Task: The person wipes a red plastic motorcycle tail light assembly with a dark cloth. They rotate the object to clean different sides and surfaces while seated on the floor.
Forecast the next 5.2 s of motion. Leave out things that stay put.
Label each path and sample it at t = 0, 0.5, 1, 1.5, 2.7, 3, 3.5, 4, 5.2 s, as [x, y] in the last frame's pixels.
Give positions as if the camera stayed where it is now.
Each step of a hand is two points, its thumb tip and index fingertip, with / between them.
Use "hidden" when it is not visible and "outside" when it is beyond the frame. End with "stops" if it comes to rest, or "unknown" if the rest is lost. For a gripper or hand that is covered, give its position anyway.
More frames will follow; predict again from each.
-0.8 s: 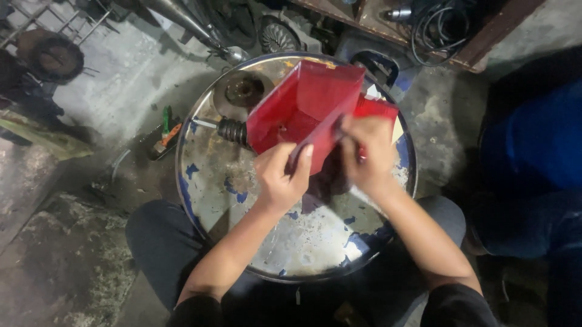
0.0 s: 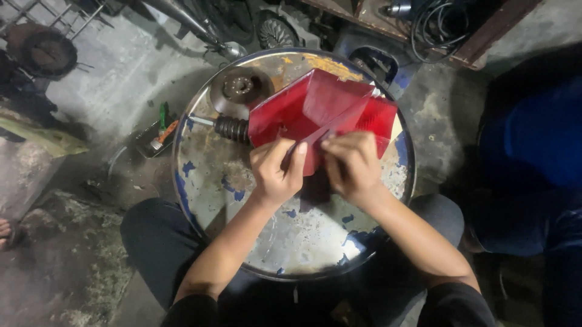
small dark wiping cloth piece: [327, 138] [324, 142] [321, 142] [315, 146] [324, 139] [335, 122] [339, 124] [331, 134] [351, 119]
left hand: [304, 140]/[302, 156] [305, 140]/[301, 156] [305, 141]/[299, 155] [282, 138]/[284, 159] [295, 138]/[291, 165] [288, 135]/[287, 160] [289, 136]/[289, 158] [293, 141]/[291, 164] [300, 146]/[299, 164]
right hand: [329, 150]/[324, 144] [328, 148]/[325, 141] [325, 150]/[322, 145] [317, 161]/[313, 150] [329, 151]/[326, 147] [338, 124]/[337, 119] [340, 129]/[340, 124] [331, 147]/[329, 139] [349, 124]/[351, 122]

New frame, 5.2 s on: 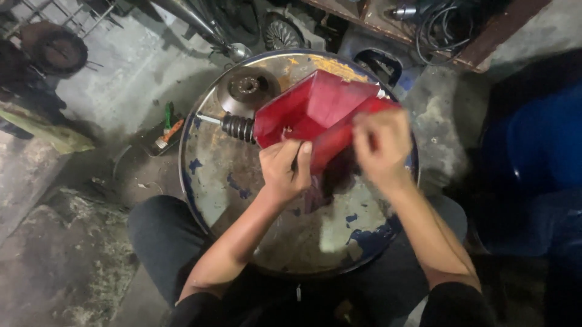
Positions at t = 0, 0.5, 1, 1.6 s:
small dark wiping cloth piece: [357, 119] [370, 107] [365, 105] [352, 114]
left hand: [308, 143]/[306, 162] [308, 142]/[304, 162] [301, 140]/[298, 163] [293, 133]/[292, 161]
right hand: [356, 124]/[357, 122] [373, 112]/[373, 106] [365, 109]/[366, 104] [355, 120]/[357, 113]

